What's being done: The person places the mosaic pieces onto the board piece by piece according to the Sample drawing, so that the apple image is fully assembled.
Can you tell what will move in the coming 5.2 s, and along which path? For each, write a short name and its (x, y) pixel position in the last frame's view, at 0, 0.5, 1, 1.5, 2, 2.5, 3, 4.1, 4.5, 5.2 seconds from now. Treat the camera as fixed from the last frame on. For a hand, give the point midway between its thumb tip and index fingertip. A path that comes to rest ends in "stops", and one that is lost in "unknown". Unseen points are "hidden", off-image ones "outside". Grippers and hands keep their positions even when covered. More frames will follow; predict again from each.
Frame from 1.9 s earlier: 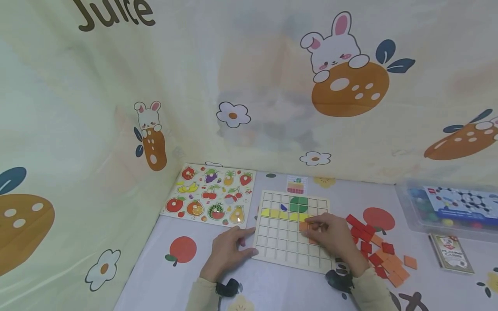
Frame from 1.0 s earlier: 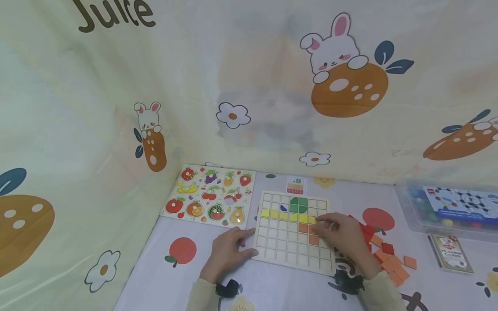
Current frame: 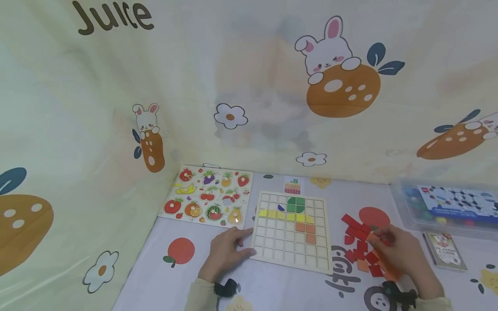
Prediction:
orange square mosaic tile: (373, 238) (376, 228) (346, 220) (312, 230) (302, 236) stops
right hand: (374, 234) (378, 219) (350, 218) (319, 228) (306, 233) (306, 233) (342, 231) (387, 245) (388, 247) (390, 241)

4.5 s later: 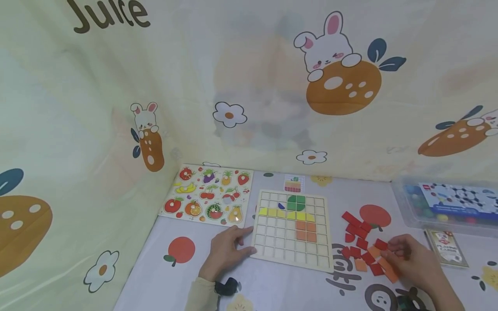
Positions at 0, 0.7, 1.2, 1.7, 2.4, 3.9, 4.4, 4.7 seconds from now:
orange square mosaic tile: hidden (389, 245) (361, 231) (317, 221) (292, 224) stops
right hand: (388, 245) (391, 239) (366, 226) (323, 220) (299, 222) (366, 238) (375, 246) (378, 248)

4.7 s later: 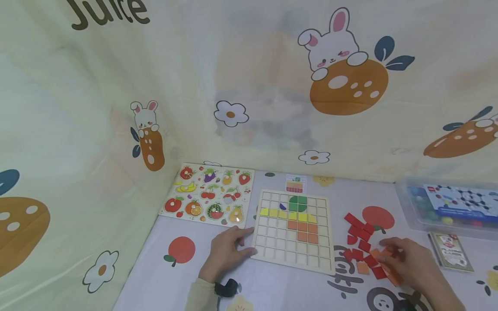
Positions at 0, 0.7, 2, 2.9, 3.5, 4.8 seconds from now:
orange square mosaic tile: hidden (389, 253) (334, 226) (295, 235) stops
right hand: (381, 250) (388, 251) (335, 221) (301, 232) (299, 231) (377, 252)

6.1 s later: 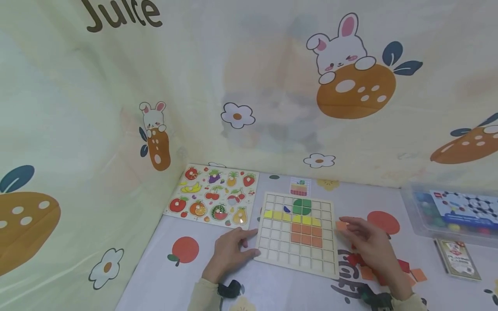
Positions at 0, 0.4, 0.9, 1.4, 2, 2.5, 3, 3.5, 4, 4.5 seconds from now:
orange square mosaic tile: (342, 226) (310, 220) (290, 224) (287, 225) stops
orange square mosaic tile: (367, 273) (367, 273) (367, 273) (367, 273) (367, 273) (367, 273) (366, 273) (364, 274) (362, 262) (335, 243)
right hand: (344, 221) (316, 218) (296, 222) (294, 222) (295, 223) (342, 238) (365, 266) (363, 268) (360, 255) (339, 239)

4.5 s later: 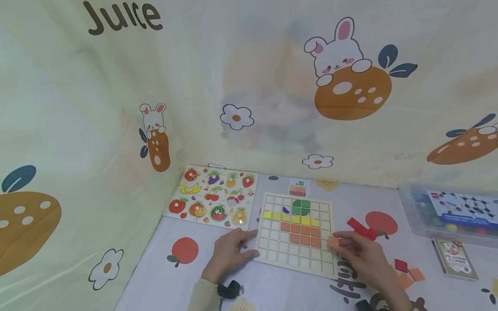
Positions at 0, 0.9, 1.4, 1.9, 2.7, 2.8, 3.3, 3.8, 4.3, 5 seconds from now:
orange square mosaic tile: (334, 243) (286, 237) stops
orange square mosaic tile: (389, 271) (389, 271) (389, 271) (389, 271) (389, 271) (389, 271) (391, 273) (381, 259) (344, 233) (294, 222)
right hand: (338, 239) (294, 233) (292, 233) (295, 231) (388, 263) (389, 267) (389, 267) (387, 251) (347, 228) (300, 221)

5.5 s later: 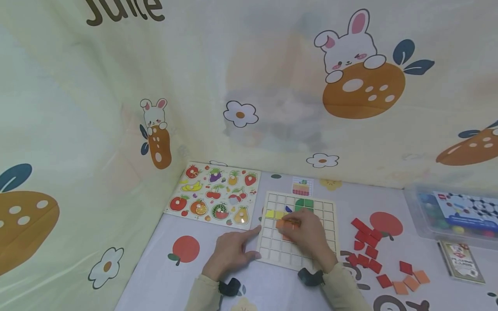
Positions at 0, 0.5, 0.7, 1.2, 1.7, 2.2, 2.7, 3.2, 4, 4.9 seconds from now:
orange square mosaic tile: (400, 288) (400, 288) (400, 288) (400, 288) (401, 288) (402, 288) (402, 286) (369, 257) (292, 231) (278, 234)
right hand: (288, 222) (287, 222) (286, 222) (311, 222) (385, 254) (402, 287) (401, 278) (371, 249) (299, 228) (285, 231)

